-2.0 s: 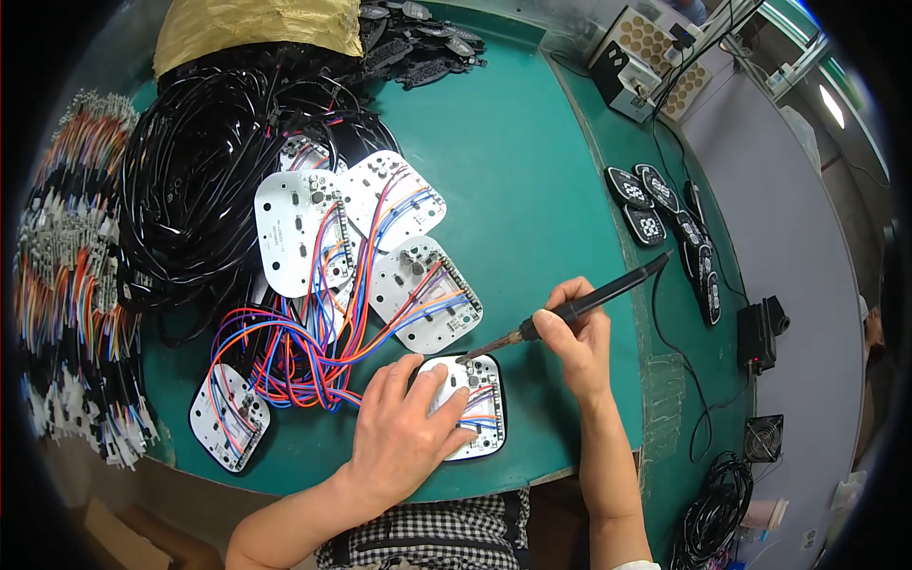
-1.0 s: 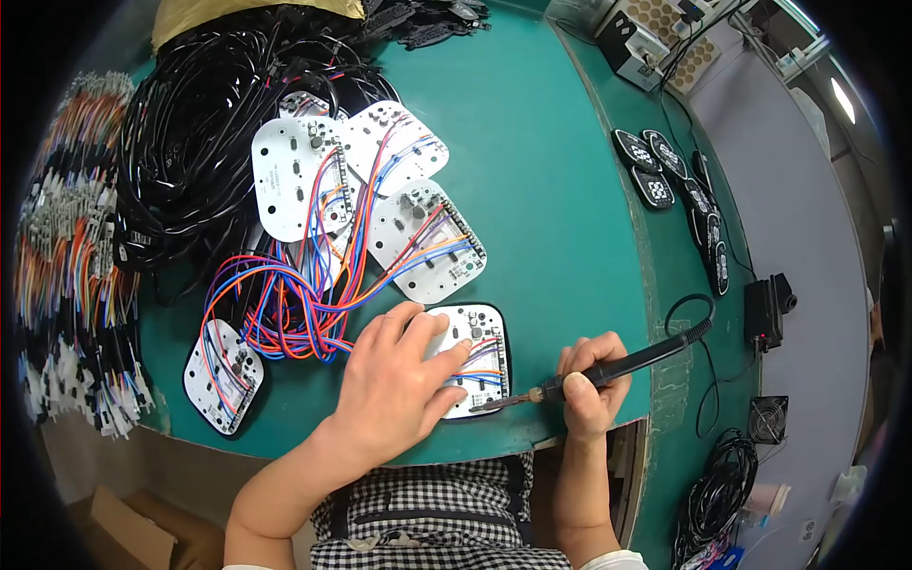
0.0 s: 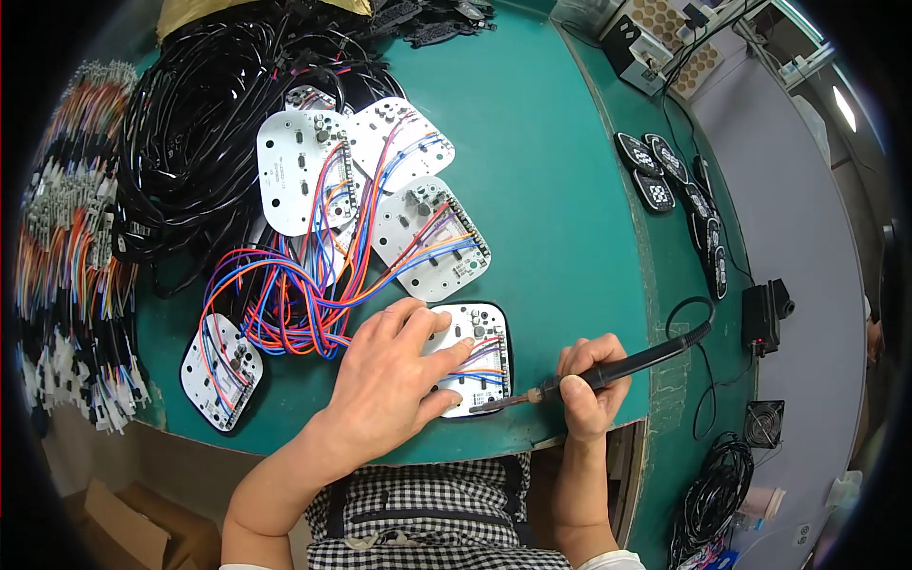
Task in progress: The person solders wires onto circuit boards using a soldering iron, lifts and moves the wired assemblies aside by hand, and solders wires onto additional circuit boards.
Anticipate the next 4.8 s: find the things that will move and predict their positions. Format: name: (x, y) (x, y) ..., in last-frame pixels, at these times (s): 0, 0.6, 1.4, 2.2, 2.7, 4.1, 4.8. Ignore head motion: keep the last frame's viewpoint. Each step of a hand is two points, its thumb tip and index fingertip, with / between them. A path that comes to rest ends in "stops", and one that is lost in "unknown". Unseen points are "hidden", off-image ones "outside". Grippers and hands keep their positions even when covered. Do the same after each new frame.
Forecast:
black soldering iron: (599, 375) (605, 373) (594, 354) (589, 356) (588, 355) (584, 352) (632, 353)
left hand: (448, 401)/(471, 347) (447, 400)/(471, 346) (449, 403)/(451, 366) (449, 401)/(448, 371) (449, 403)/(441, 365) unknown

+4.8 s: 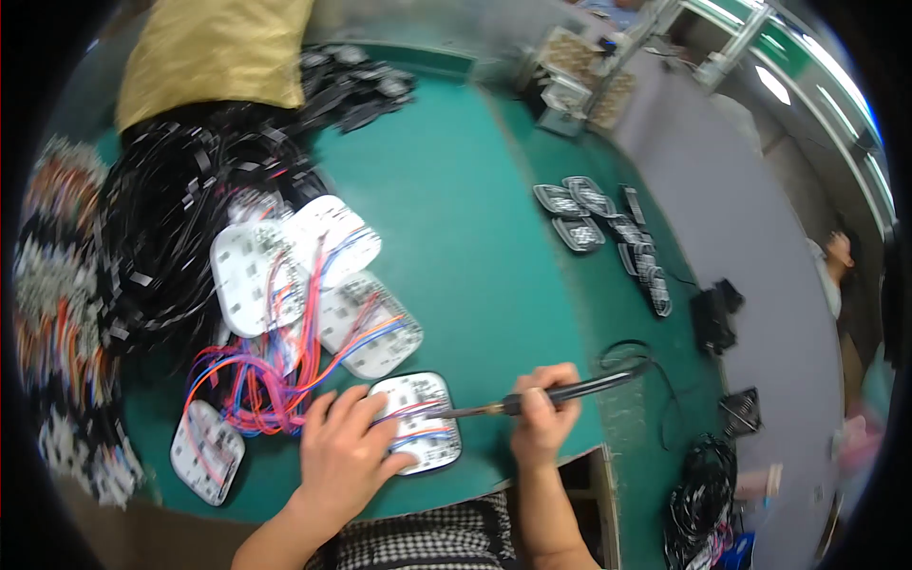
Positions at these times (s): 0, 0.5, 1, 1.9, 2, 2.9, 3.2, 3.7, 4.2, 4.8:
black soldering iron: (553, 395) (541, 393) (485, 406) (475, 401) (475, 400) (474, 402) (466, 399) (592, 329) (640, 300) (565, 330)
white wired circuit board with black rim: (415, 422) (406, 424) (394, 430) (396, 428) (396, 428) (399, 431) (389, 429) (395, 426) (399, 407) (397, 439)
black plastic display cover: (658, 292) (658, 292) (658, 292) (658, 292) (658, 292) (658, 292) (658, 292) (658, 292) (640, 293) (573, 356)
left hand: (410, 464)/(393, 429) (388, 464)/(374, 420) (393, 463)/(367, 421) (395, 462)/(369, 423) (395, 461)/(368, 421) (398, 466)/(372, 423) (390, 463)/(362, 422) (373, 450)/(358, 423) (350, 402)/(351, 385) (353, 404)/(355, 391)
right hand: (525, 390)/(538, 387) (503, 379)/(518, 382) (459, 402)/(477, 394) (447, 402)/(466, 389) (447, 402)/(465, 389) (443, 402)/(461, 392) (435, 401)/(453, 392) (570, 307)/(587, 286) (620, 301)/(634, 295) (567, 326)/(564, 324)

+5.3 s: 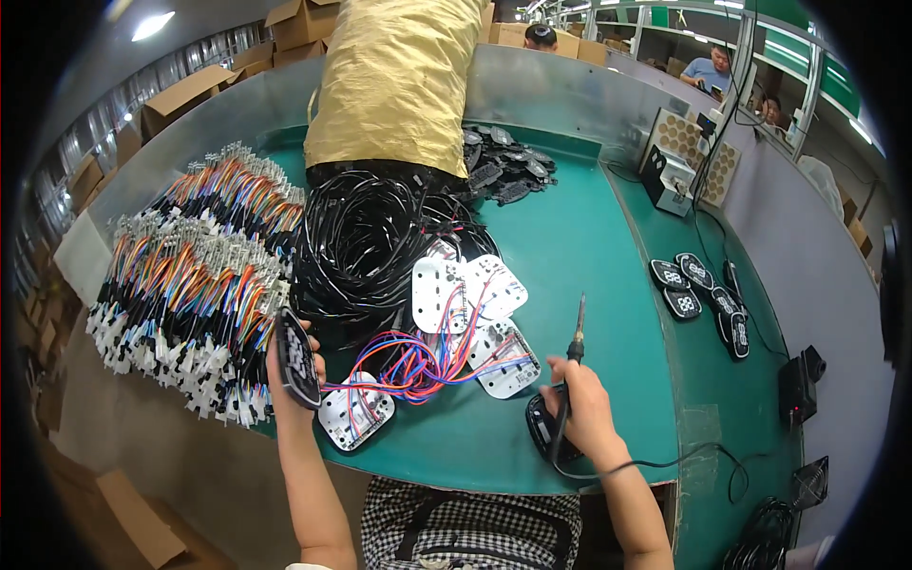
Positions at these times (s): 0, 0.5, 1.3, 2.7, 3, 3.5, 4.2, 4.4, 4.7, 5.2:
black soldering iron: (570, 373) (576, 408) (602, 443) (577, 450) (632, 399) (625, 371) (615, 391) stops
white wired circuit board with black rim: (296, 359) (339, 398) stops
white wired circuit board: (502, 358) (509, 402) (521, 393) (503, 416) stops
black plastic display cover: (550, 426) (558, 404) (548, 426) hidden hidden hidden hidden hidden hidden hidden
left hand: (286, 335)/(300, 324) (446, 394)/(423, 347) (505, 469)/(518, 348) (512, 452)/(518, 405) (514, 449)/(518, 405) (507, 441)/(516, 405) stops
right hand: (545, 389)/(561, 379) (533, 424)/(556, 417) (566, 454)/(586, 443) (536, 464)/(559, 454) (648, 414)/(627, 395) (631, 368)/(621, 361) (603, 387)/(613, 383) (601, 388)/(609, 383) stops

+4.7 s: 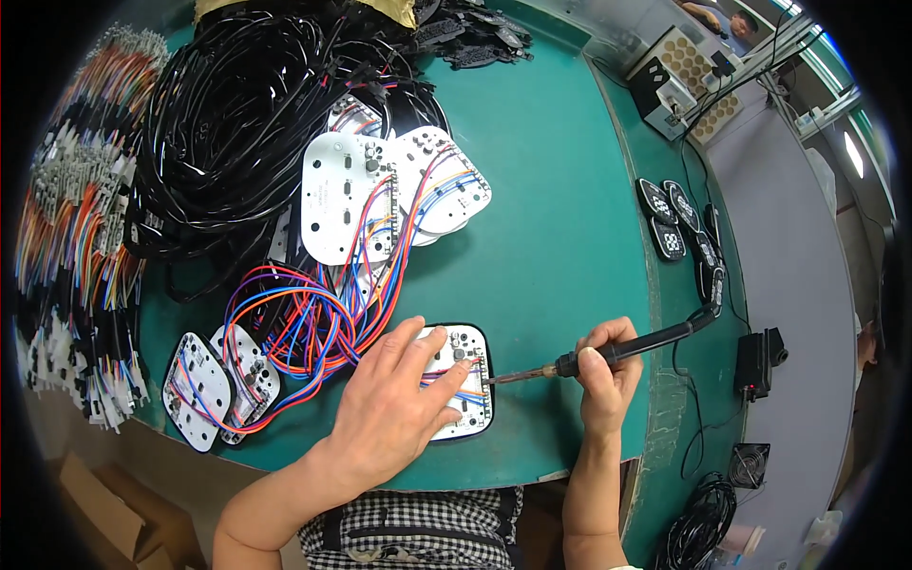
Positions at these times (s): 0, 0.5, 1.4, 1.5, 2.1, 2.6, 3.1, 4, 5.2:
black soldering iron: (598, 356) (598, 356) (598, 356) (598, 356) (627, 352) (563, 276) (554, 278) hidden (584, 392)

